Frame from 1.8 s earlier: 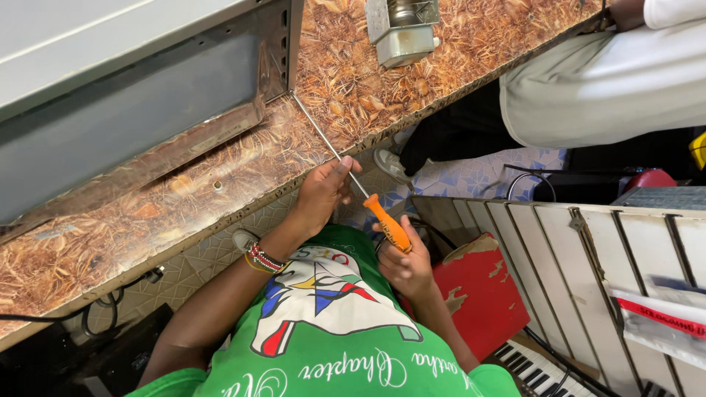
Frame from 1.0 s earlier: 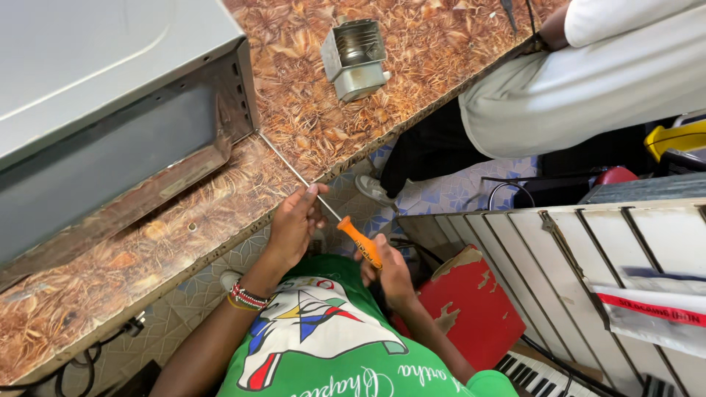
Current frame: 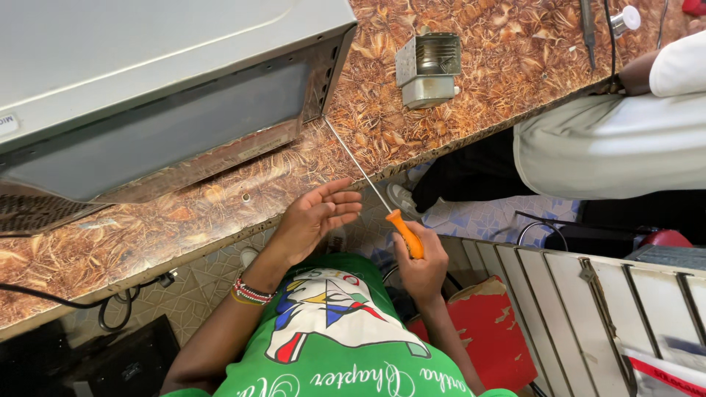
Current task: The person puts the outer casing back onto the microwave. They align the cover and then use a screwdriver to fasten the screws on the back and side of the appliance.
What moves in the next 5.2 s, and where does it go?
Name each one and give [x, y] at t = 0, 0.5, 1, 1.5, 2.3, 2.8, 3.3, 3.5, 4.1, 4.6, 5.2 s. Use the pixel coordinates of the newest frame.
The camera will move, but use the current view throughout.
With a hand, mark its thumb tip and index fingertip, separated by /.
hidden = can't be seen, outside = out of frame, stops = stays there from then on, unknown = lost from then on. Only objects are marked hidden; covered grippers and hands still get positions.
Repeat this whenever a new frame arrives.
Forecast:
orange-handled screwdriver: [389, 211] [378, 208] [399, 216] [382, 252] [382, 246] [451, 230] [448, 217] [451, 221] [437, 223] [439, 221] [438, 207]
small metal screw: hidden hidden hidden hidden hidden [334, 107] [323, 28] [321, 25] [315, 28] [322, 22] [319, 6]
left hand: [336, 213]/[350, 188] [296, 216]/[313, 215] [281, 195]/[305, 194] [248, 189]/[271, 175] [256, 187]/[278, 172] [343, 130]/[362, 103] [350, 64]/[359, 23] [346, 59]/[359, 21] [369, 143]/[417, 139] [388, 132]/[368, 146] [392, 129]/[421, 154]
right hand: [396, 241]/[405, 230] [398, 229]/[379, 237] [413, 239]/[413, 234] [407, 272]/[410, 260] [411, 265]/[415, 250] [500, 289]/[508, 268] [487, 303]/[506, 267] [489, 312]/[514, 276] [520, 370]/[490, 286] [483, 329]/[493, 319] [474, 308]/[479, 296]

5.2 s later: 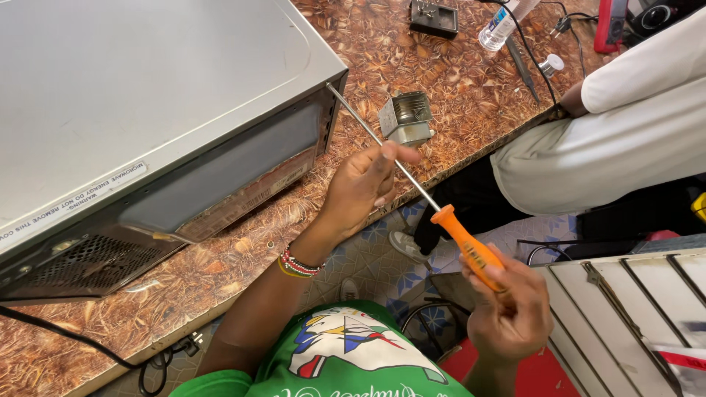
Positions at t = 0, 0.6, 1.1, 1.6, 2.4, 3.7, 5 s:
orange-handled screwdriver: [437, 207] [443, 203] [432, 198] [435, 193] [433, 189] [432, 139] [333, 259]
silver microwave oven: [154, 132] [154, 132] [154, 132] [154, 132] [154, 132] [132, 93] [145, 91]
left hand: [392, 154]/[415, 172] [399, 151]/[422, 165] [394, 140]/[423, 158] [393, 150]/[424, 152] [359, 219]/[372, 217] [83, 294]/[132, 316] [194, 311]/[197, 284]
right hand: [484, 285]/[486, 276] [512, 279]/[501, 259] [498, 270]/[468, 265] [495, 265]/[500, 234] [482, 261]/[506, 234] [492, 180]/[484, 170] [410, 231]/[390, 230]

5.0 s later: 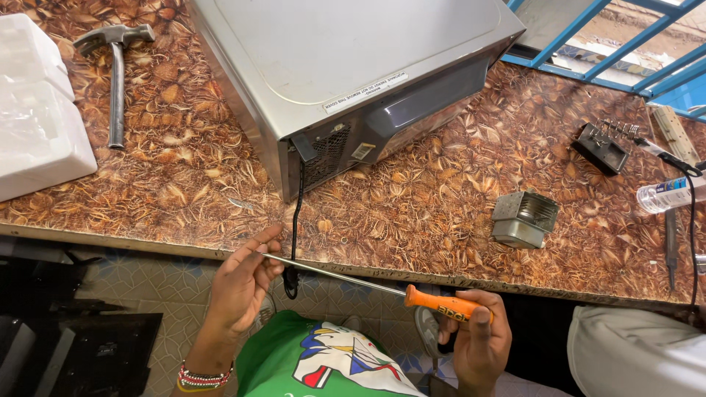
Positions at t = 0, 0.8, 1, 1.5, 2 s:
orange-handled screwdriver: [395, 291] [399, 289] [401, 292] [412, 296] [416, 271]
small metal screw: hidden hidden hidden [312, 182] [315, 138]
left hand: [265, 252]/[278, 234] [260, 238]/[278, 236] [270, 236]/[284, 236] [316, 196]/[333, 183] [334, 166]/[334, 134]
right hand: [484, 317]/[461, 304] [479, 322]/[459, 307] [481, 325]/[463, 310] [450, 364]/[470, 340] [449, 344]/[472, 325]

